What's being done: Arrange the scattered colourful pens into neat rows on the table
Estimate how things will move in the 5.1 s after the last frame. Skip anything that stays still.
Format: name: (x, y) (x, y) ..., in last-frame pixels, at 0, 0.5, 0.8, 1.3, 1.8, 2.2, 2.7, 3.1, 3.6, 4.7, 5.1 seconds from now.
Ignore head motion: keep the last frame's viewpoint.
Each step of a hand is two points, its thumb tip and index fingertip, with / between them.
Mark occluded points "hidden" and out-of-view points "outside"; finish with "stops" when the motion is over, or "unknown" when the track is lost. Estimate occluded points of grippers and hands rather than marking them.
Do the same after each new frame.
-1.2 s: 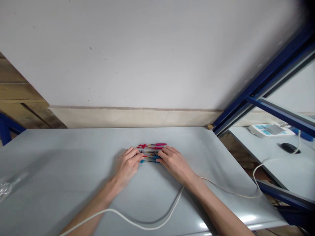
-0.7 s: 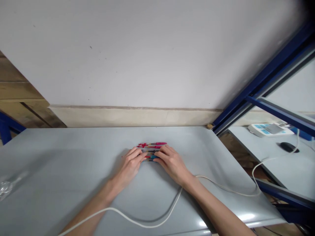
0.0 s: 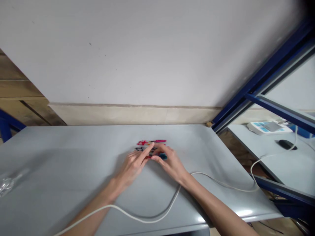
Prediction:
blue-grip pen with red clip: (153, 157) (150, 158) (150, 155) (148, 157) (150, 158) (151, 156) (147, 157) (149, 148) (150, 157) (146, 155) (130, 142)
left hand: (148, 158)/(153, 144) (152, 160)/(155, 154) (149, 157)/(151, 154) (149, 159)/(153, 150) (148, 158)/(153, 151) (149, 159)/(150, 159) (149, 159)/(152, 155) (143, 152)/(148, 149) (151, 159)/(151, 157) (145, 155)/(148, 154) (135, 142)/(136, 143)
right hand: (152, 156)/(151, 148) (154, 151)/(154, 157) (153, 156)/(152, 155) (152, 156)/(156, 164) (152, 157)/(157, 166) (153, 156)/(154, 160) (153, 154)/(156, 163) (158, 146)/(158, 154) (154, 152)/(158, 164) (154, 153)/(155, 159) (151, 162)/(149, 147)

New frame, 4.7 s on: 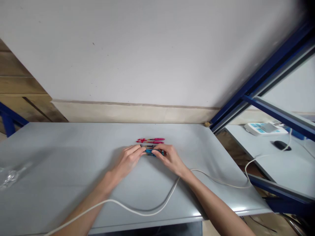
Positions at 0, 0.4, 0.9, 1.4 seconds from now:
blue-grip pen with red clip: (145, 151) (130, 139) (138, 145) (154, 153)
left hand: (144, 151)/(147, 151) (135, 139)/(136, 140) (141, 144)/(141, 143) (149, 157)/(156, 153)
right hand: (153, 150)/(153, 156) (150, 158)/(148, 144) (150, 166)/(146, 153) (172, 140)/(167, 136)

